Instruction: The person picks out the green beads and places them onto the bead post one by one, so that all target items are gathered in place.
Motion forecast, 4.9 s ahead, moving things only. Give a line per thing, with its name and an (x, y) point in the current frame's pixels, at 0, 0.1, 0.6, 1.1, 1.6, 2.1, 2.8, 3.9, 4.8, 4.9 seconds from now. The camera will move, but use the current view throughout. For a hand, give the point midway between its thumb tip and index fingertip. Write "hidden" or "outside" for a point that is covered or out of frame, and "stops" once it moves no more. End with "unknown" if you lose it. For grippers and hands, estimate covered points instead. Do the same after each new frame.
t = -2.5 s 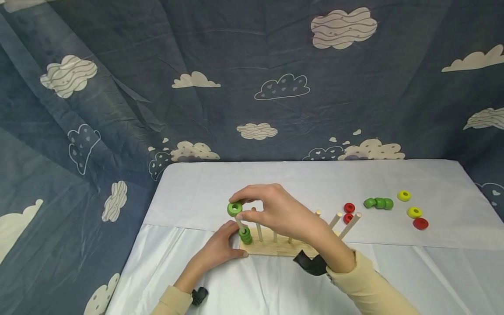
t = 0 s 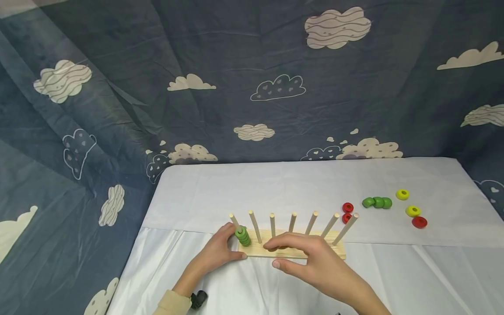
green wooden bead: (387, 203) (387, 203) (387, 203) (387, 203) (387, 203) (387, 203) (387, 203) (384, 208) (383, 212) (383, 213)
right hand: (276, 254) (279, 257) (308, 264) (331, 250) (359, 240) (378, 224) (382, 203) (382, 204) (383, 212) (383, 211)

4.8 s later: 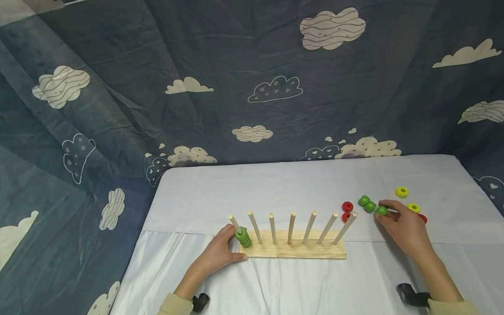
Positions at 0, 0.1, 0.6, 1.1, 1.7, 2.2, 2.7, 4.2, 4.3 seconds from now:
green wooden bead: (382, 211) (381, 211) (378, 211) (377, 207) (371, 199) (362, 192) (349, 186) (298, 181) (293, 182)
right hand: (383, 210) (382, 210) (379, 211) (380, 207) (376, 198) (366, 193) (355, 189) (305, 187) (301, 188)

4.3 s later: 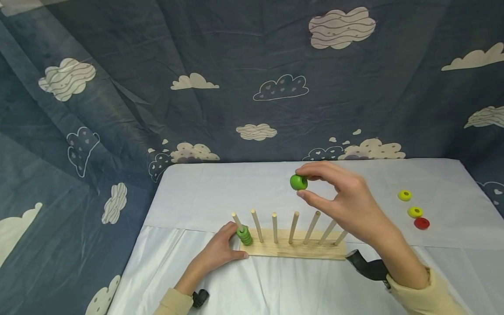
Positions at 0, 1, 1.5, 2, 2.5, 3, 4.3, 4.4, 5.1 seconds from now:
green wooden bead: (298, 182) (261, 192) (245, 201) (236, 206) (233, 209) (233, 214) (241, 229) stops
right hand: (306, 188) (268, 196) (252, 205) (242, 209) (239, 212) (239, 218) (250, 225) (251, 226) (273, 253)

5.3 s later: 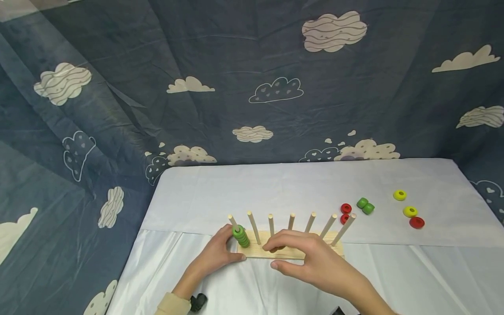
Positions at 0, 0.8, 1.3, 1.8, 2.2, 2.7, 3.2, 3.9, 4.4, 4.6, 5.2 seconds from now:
right hand: (274, 257) (311, 261) (340, 258) (362, 238) (373, 224) (375, 209) (372, 206) (369, 205) (374, 203) stops

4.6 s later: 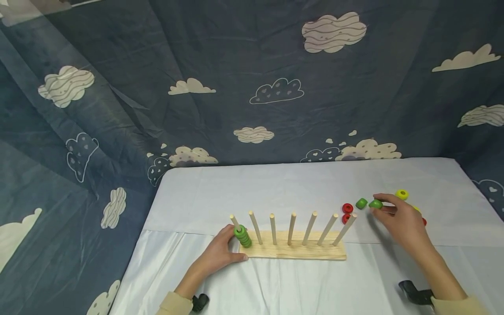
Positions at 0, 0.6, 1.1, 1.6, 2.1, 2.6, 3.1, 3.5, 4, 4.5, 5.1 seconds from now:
green wooden bead: (376, 205) (375, 201) (375, 196) (369, 186) (355, 182) (340, 176) (320, 176) (301, 181) (280, 191) (261, 196) (242, 205)
right hand: (378, 204) (378, 202) (380, 196) (373, 187) (359, 184) (346, 179) (326, 180) (306, 184) (284, 195) (266, 200) (247, 209)

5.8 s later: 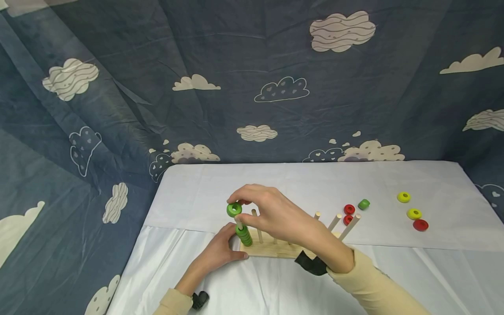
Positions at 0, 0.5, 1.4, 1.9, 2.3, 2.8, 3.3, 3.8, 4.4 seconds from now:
green wooden bead: (234, 209) (234, 213) (240, 226) stops
right hand: (240, 212) (240, 218) (242, 220) (257, 251) (278, 260) (305, 262) (335, 256) (364, 230) (374, 205)

